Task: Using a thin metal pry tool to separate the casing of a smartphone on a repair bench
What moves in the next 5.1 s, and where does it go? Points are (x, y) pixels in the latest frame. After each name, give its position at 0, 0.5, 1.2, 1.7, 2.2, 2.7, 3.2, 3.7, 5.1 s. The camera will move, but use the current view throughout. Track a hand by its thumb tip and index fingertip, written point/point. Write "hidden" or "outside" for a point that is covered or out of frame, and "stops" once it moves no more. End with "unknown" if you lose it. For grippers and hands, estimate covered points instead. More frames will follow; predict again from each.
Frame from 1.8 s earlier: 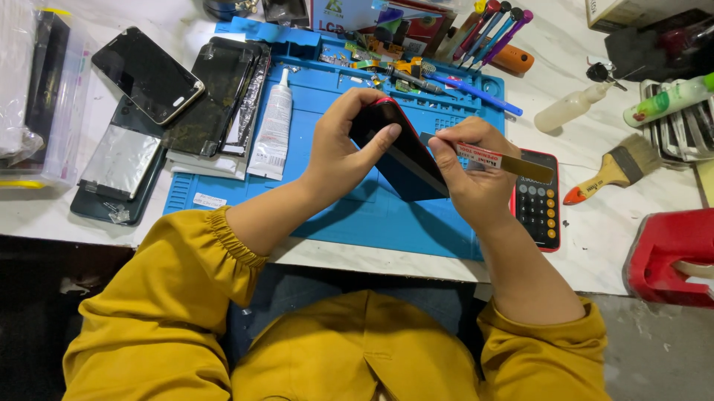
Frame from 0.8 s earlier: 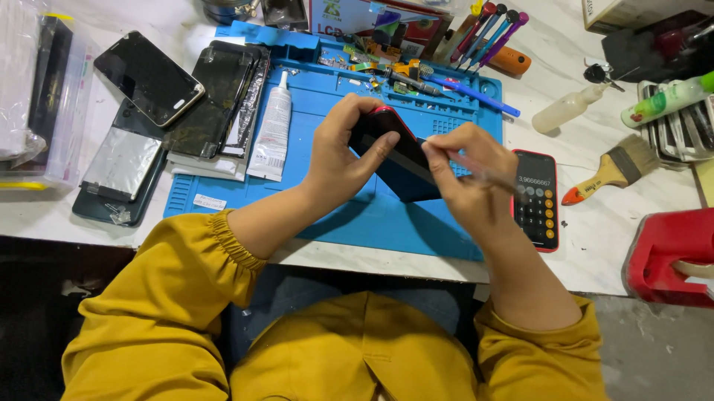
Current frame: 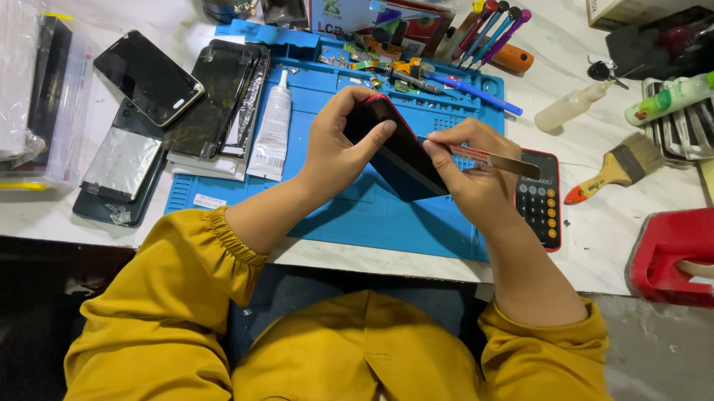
black smartphone with red frame: (398, 149) (390, 147) (399, 149) (389, 147) (389, 145) (388, 144) (386, 145) stops
thin metal pry tool with label: (480, 156) (453, 172) (487, 133) (470, 164) (473, 155) (469, 160) (467, 161) (421, 189) (470, 159)
left hand: (396, 122)/(383, 102) (393, 120)/(380, 101) (395, 121)/(381, 101) (387, 112)/(372, 104) (384, 108)/(369, 103) (384, 107)/(369, 102) (384, 106)/(368, 102) (379, 105)/(364, 103) (369, 99)/(355, 104)
right hand: (427, 138)/(434, 138) (420, 140)/(422, 146) (429, 135)/(436, 129) (422, 141)/(427, 143) (422, 140)/(428, 139) (421, 139)/(425, 142) (420, 142)/(423, 143) (424, 148)/(413, 158) (429, 150)/(428, 151)

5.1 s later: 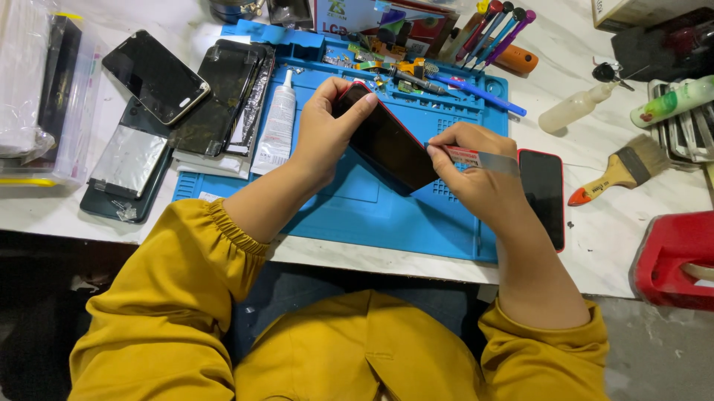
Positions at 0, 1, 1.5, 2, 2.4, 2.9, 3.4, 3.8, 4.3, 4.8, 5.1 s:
thin metal pry tool with label: (473, 157) (479, 148) (473, 156) (425, 179) (475, 146) (446, 141) (435, 149) (447, 158) (450, 157) (475, 139) (466, 151)
left hand: (373, 97)/(359, 102) (375, 100)/(361, 100) (372, 96)/(358, 98) (365, 97)/(350, 103) (366, 99)/(351, 101) (368, 95)/(365, 81) (366, 100)/(363, 85) (369, 104)/(366, 90) (365, 91)/(356, 92) (367, 92)/(354, 100) (367, 92)/(354, 99)
right hand: (432, 148)/(431, 149) (434, 149)/(435, 148) (435, 147)/(431, 151) (443, 162)/(427, 162) (432, 149)/(435, 154) (435, 132)/(435, 131) (429, 144)/(427, 136) (425, 145)/(426, 150) (418, 144)/(419, 150) (426, 145)/(427, 144) (429, 144)/(427, 148)

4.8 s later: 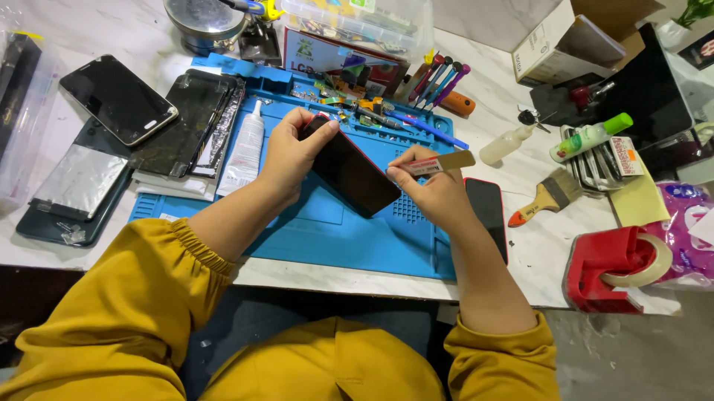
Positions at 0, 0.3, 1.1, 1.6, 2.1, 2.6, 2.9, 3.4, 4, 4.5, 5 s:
thin metal pry tool with label: (432, 165) (425, 174) (408, 180) (416, 179) (419, 190) (439, 170) (424, 182) (417, 188) (431, 171) (424, 178) (399, 206)

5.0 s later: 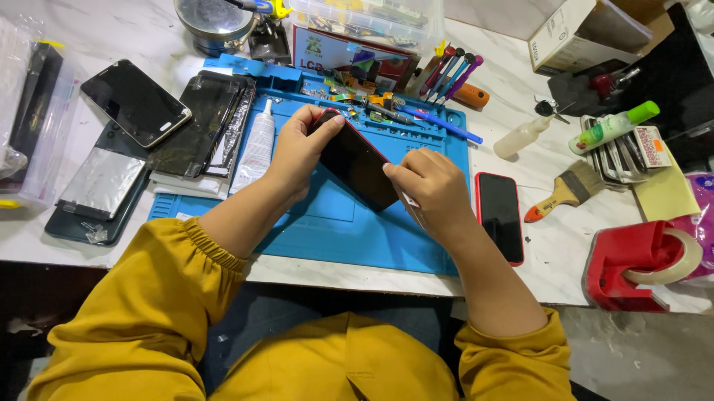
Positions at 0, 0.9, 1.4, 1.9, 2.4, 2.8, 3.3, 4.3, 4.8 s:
thin metal pry tool with label: (408, 202) (431, 179) (434, 176) (429, 184) (419, 179) (421, 177) (403, 187) (409, 162) (404, 161)
right hand: (394, 163)/(393, 176) (395, 167)/(393, 169) (398, 166)/(399, 169) (407, 172)/(405, 176) (404, 174)/(404, 181) (406, 175)/(404, 178) (415, 177)/(407, 180) (405, 169)/(416, 177) (404, 169)/(410, 172)

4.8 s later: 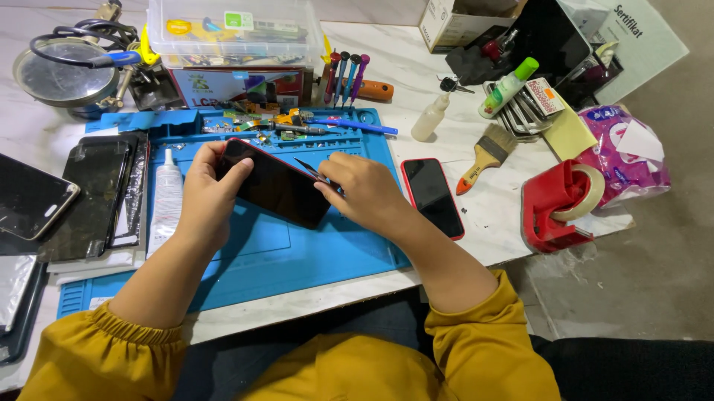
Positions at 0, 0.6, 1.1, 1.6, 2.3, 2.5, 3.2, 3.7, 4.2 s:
thin metal pry tool with label: (318, 175) (318, 175) (318, 175) (319, 174) (319, 174) (319, 174) (319, 174) (318, 173) (318, 144)
right hand: (321, 182)/(327, 184) (321, 183)/(328, 184) (322, 182)/(327, 185) (321, 182)/(328, 185) (322, 181)/(329, 183) (321, 182)/(328, 184) (322, 182)/(329, 184) (321, 181)/(328, 184) (309, 173)/(330, 179)

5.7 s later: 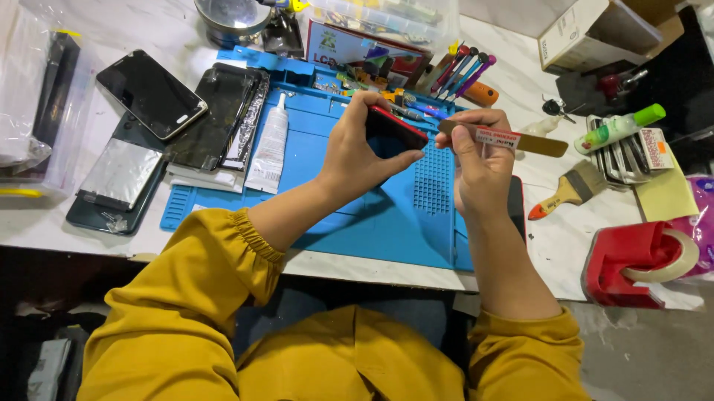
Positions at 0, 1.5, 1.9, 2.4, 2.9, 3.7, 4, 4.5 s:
black smartphone with red frame: (394, 133) (389, 135) (389, 135) (389, 136) (390, 137) (382, 137) stops
thin metal pry tool with label: (502, 138) (489, 109) (480, 126) (468, 136) (480, 144) (476, 154) stops
left hand: (423, 154)/(386, 108) (417, 155)/(379, 113) (418, 155)/(377, 112) (419, 155)/(377, 114) (416, 154)/(378, 115) (411, 141)/(371, 109) stops
right hand: (458, 127)/(461, 123) (430, 127)/(444, 120) (423, 128)/(431, 126) (421, 127)/(421, 129) (427, 131)/(428, 136) (437, 128)/(454, 129) (435, 129)/(451, 132) (429, 132)/(448, 135)

